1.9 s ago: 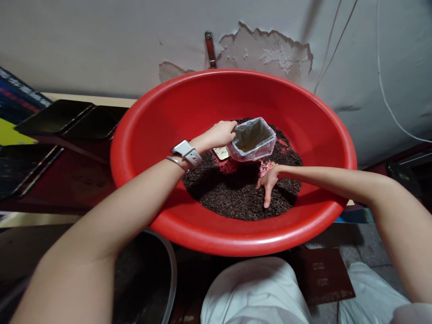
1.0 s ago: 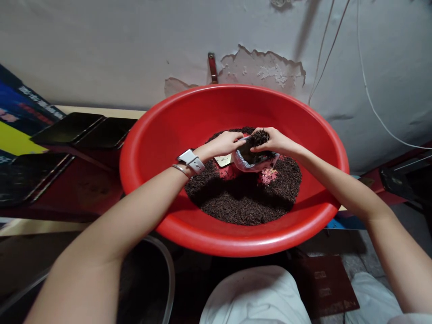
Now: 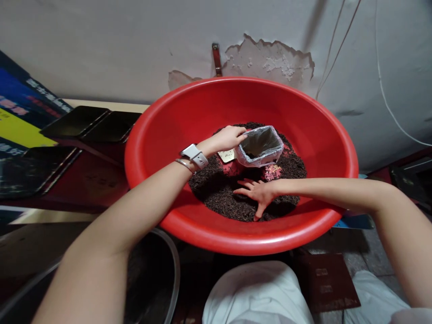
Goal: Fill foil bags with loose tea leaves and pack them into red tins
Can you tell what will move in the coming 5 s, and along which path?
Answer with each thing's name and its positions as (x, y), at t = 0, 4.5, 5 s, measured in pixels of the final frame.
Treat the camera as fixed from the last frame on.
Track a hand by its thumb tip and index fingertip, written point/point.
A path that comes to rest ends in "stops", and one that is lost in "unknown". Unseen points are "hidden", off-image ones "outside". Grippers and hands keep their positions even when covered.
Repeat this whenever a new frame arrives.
loose dark tea leaves: (240, 200) (255, 206) (260, 177)
left hand: (247, 136)/(249, 137) (239, 146)/(243, 146) (240, 147)/(243, 147)
right hand: (258, 223)/(233, 192) (250, 209)/(244, 200) unknown

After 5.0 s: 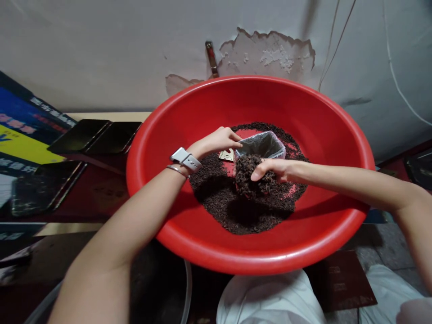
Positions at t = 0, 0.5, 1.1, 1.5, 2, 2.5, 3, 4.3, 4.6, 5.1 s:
loose dark tea leaves: (263, 179) (267, 134) (249, 205) (249, 205) (249, 205) (239, 214) (250, 204) stops
left hand: (241, 148)/(244, 147) (242, 148)/(244, 150) (243, 148)/(240, 152) (242, 147)/(243, 150) (241, 147)/(243, 146) (241, 147)/(244, 147) (241, 147)/(245, 147) (255, 127)/(255, 121) (281, 220)/(277, 199) (266, 225)/(266, 191)

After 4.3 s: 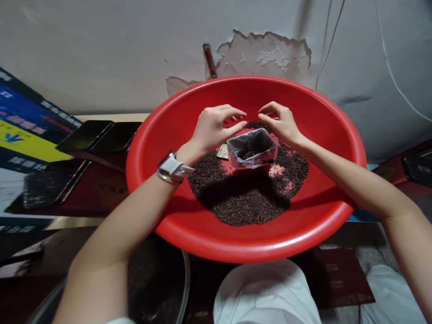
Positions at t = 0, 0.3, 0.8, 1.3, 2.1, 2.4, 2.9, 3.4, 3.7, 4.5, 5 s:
loose dark tea leaves: (246, 198) (246, 198) (246, 198) (264, 202) (265, 201) (270, 199) (286, 152) (268, 130) (276, 197) stops
left hand: (247, 124)/(248, 119) (274, 215)/(271, 195) (262, 221)/(263, 188) (258, 220)/(266, 197) (259, 216)/(267, 199) (267, 213)/(275, 198) (277, 169)/(281, 153) (264, 136)/(260, 127) (260, 143)/(260, 138) (261, 133)/(257, 138) (253, 140)/(257, 134)
right hand: (257, 115)/(256, 115) (264, 110)/(262, 111) (266, 105)/(264, 108) (269, 105)/(266, 109) (272, 106)/(269, 109) stops

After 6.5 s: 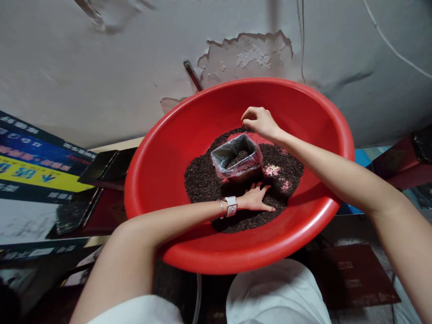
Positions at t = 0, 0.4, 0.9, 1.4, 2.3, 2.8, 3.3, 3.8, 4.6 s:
loose dark tea leaves: (251, 214) (262, 205) (257, 169) (246, 203) (246, 203) (246, 203) (256, 204) (265, 206) (245, 201)
left hand: (275, 214)/(271, 186) (254, 228)/(272, 203) (266, 178)/(271, 166) (239, 146)/(239, 143) (192, 129)/(196, 126) (194, 131)/(196, 129) (194, 133)/(198, 131) (196, 134)/(200, 132) (198, 135)/(201, 134)
right hand: (245, 122)/(240, 123) (245, 124)/(239, 126) (247, 118)/(241, 120) (253, 111)/(249, 113) (188, 206)/(195, 188) unknown

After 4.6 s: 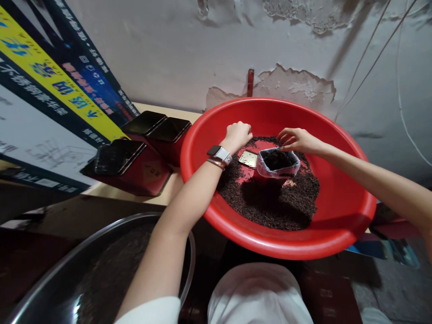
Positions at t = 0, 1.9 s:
loose dark tea leaves: (273, 202) (269, 172)
left hand: (250, 134)/(249, 134) (251, 144)/(248, 141)
right hand: (280, 151)/(276, 141) (263, 175)/(253, 167)

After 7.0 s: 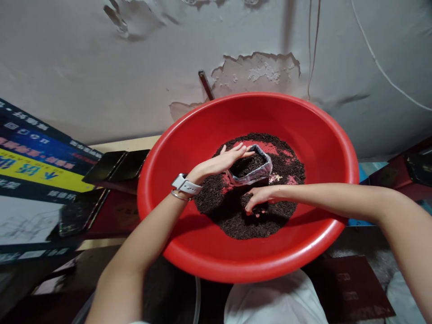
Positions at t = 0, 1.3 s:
loose dark tea leaves: (251, 203) (244, 161)
left hand: (246, 146)/(258, 152) (228, 138)/(227, 131)
right hand: (247, 215)/(248, 210) (249, 158)/(239, 158)

